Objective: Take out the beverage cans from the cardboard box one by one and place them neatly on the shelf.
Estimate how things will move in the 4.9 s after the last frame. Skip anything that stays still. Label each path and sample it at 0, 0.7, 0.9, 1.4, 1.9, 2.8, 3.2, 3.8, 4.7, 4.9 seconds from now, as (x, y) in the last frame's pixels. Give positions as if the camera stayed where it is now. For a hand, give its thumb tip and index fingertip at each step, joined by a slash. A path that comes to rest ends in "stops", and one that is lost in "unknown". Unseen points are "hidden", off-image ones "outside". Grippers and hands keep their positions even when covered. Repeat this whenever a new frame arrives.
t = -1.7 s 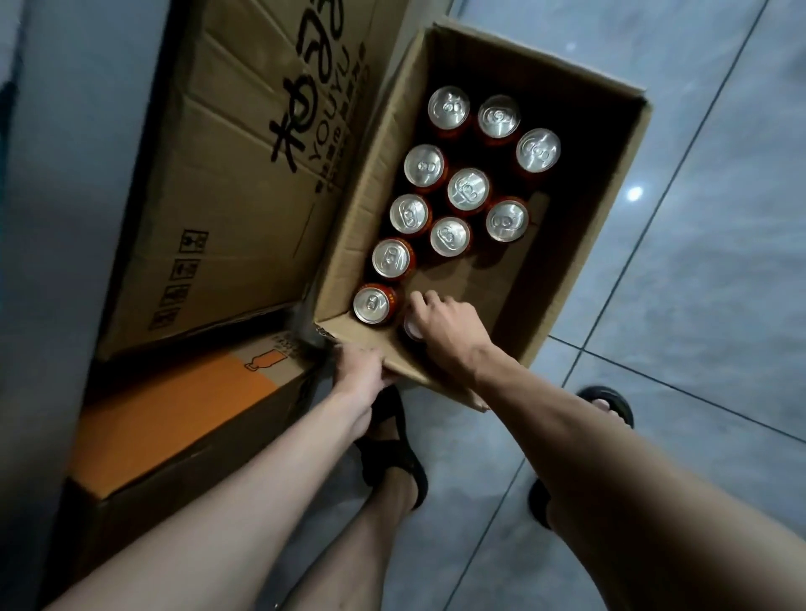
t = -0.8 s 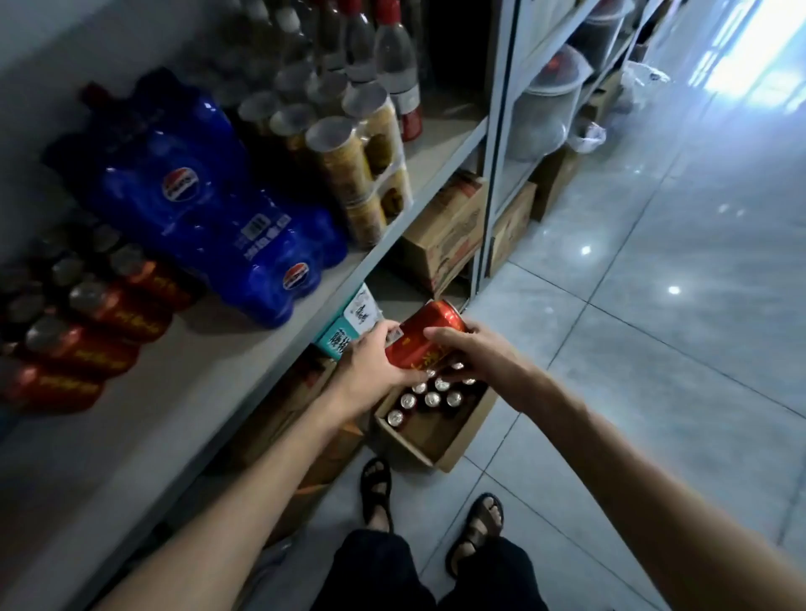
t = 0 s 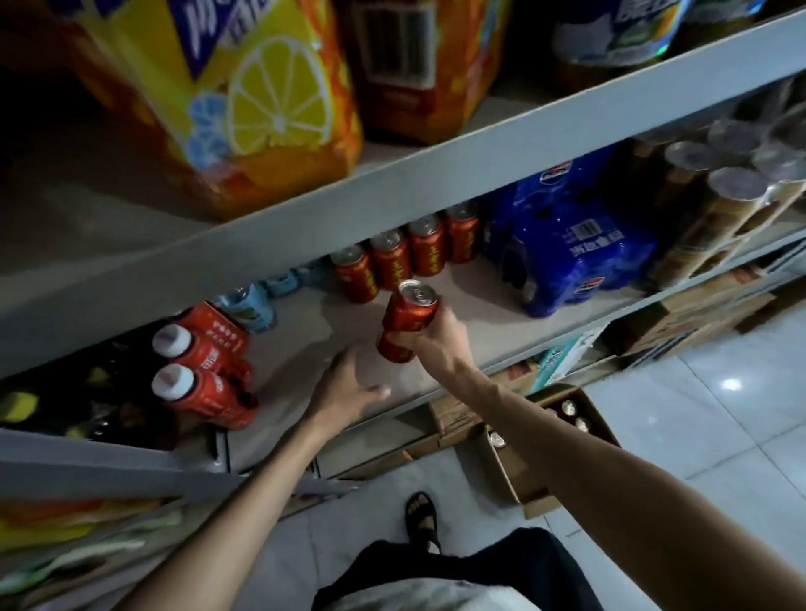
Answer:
red beverage can: (407, 320) (368, 307) (361, 298) stops
red beverage can: (538, 443) (538, 443) (538, 443) (538, 443) (538, 443) (538, 443) (538, 443) (530, 452) (752, 415) (776, 404)
left hand: (393, 391)/(366, 345) (381, 413)/(347, 340) (382, 413)/(347, 338) (381, 412)/(347, 338) (420, 385)/(414, 353) (552, 465)/(540, 466) (498, 453)/(491, 454) (496, 458)/(489, 451) (755, 431)/(721, 391) (769, 430)/(732, 368)
right hand: (389, 334)/(418, 299) (365, 334)/(384, 288) (358, 322)/(376, 281) (355, 321)/(374, 278) (454, 367)/(451, 345) (590, 504)/(589, 496) (543, 452)/(547, 436) (530, 454)/(537, 446) (790, 414)/(757, 408) outside/(750, 389)

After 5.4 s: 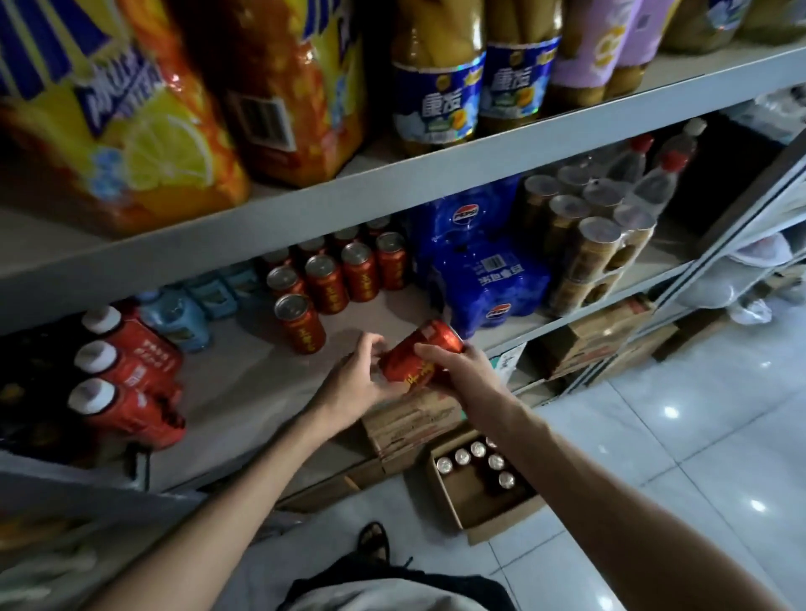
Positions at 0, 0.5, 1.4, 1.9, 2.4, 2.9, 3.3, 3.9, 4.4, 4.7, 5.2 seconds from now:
red beverage can: (421, 354) (346, 311) (334, 308) stops
red beverage can: (505, 481) (505, 481) (505, 481) (505, 481) (505, 481) (505, 481) (504, 478) (498, 479) (577, 407) (580, 366) (431, 335)
left hand: (410, 386)/(390, 343) (334, 420)/(313, 358) (331, 421)/(314, 354) (339, 402)/(334, 360) (492, 441)/(495, 438) (489, 479)/(484, 481) (452, 478)/(441, 478) (481, 484)/(472, 459) (574, 427)/(572, 390) (581, 397)/(560, 342) (434, 362)/(424, 333)
right hand: (416, 351)/(430, 346) (330, 329)/(351, 281) (330, 325)/(346, 296) (368, 344)/(372, 320) (543, 494)/(538, 492) (529, 509)/(527, 505) (501, 481)/(511, 474) (502, 473)/(508, 482) (601, 389)/(580, 402) (601, 334)/(577, 356) (435, 318)/(440, 313)

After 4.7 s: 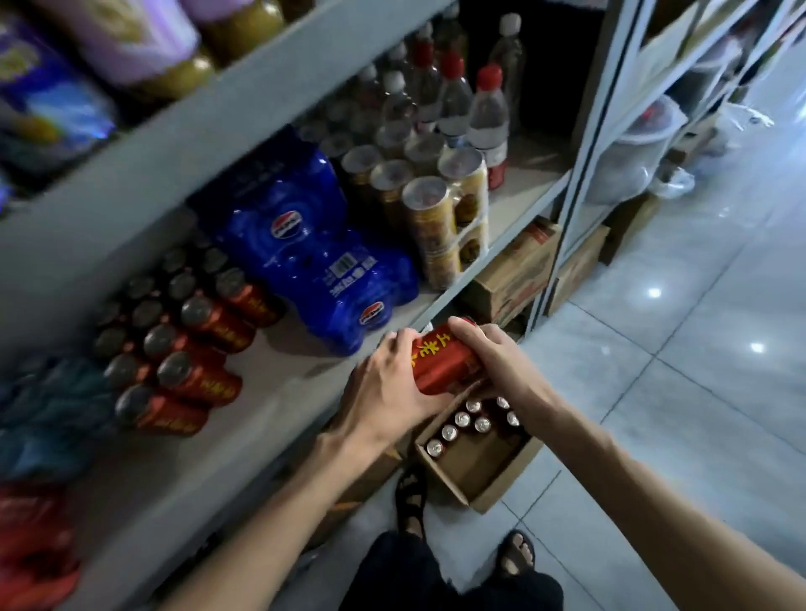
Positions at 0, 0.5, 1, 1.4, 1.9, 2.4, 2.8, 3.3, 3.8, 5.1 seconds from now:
red beverage can: (445, 358) (252, 402) (236, 367) (226, 370) (221, 358) stops
red beverage can: (450, 433) (450, 433) (450, 433) (450, 433) (450, 433) (450, 433) (450, 433) (450, 433) (450, 433) (497, 446)
left hand: (455, 395)/(418, 336) (256, 440)/(246, 402) (259, 472)/(228, 428) (260, 473)/(228, 423) (261, 470)/(227, 416) (262, 471)/(231, 414) (281, 457)/(269, 413) (432, 488)/(434, 479) (446, 467)/(439, 469) (495, 473)/(489, 445)
right hand: (441, 322)/(447, 341) (240, 386)/(273, 360) (224, 400)/(236, 336) (227, 395)/(233, 341) (227, 382)/(232, 332) (228, 378)/(232, 329) (317, 394)/(306, 382) (513, 459)/(504, 460) (497, 474)/(501, 478) (503, 437)/(504, 437)

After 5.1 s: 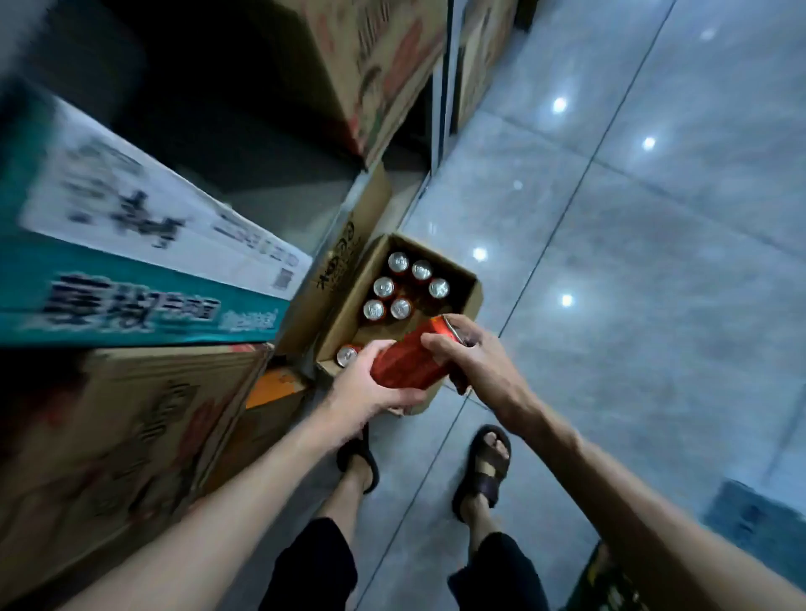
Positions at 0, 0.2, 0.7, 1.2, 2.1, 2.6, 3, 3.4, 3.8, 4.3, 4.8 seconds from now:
red beverage can: (417, 355) (420, 329) hidden hidden hidden hidden hidden hidden hidden hidden hidden
left hand: (422, 403)/(405, 352) (448, 426)/(394, 320) unknown
right hand: (425, 338)/(428, 333) (452, 245)/(459, 300) unknown

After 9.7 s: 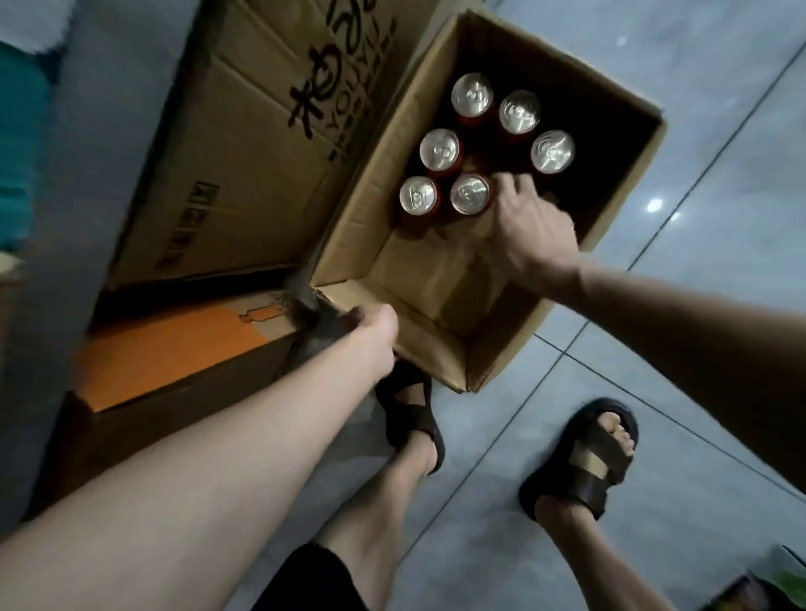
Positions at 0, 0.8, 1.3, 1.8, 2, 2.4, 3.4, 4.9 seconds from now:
red beverage can: (470, 195) (533, 271) hidden hidden hidden hidden hidden hidden
left hand: (383, 315)/(369, 319) (486, 353)/(428, 264) unknown
right hand: (479, 234)/(496, 186) (551, 247)/(559, 248) unknown

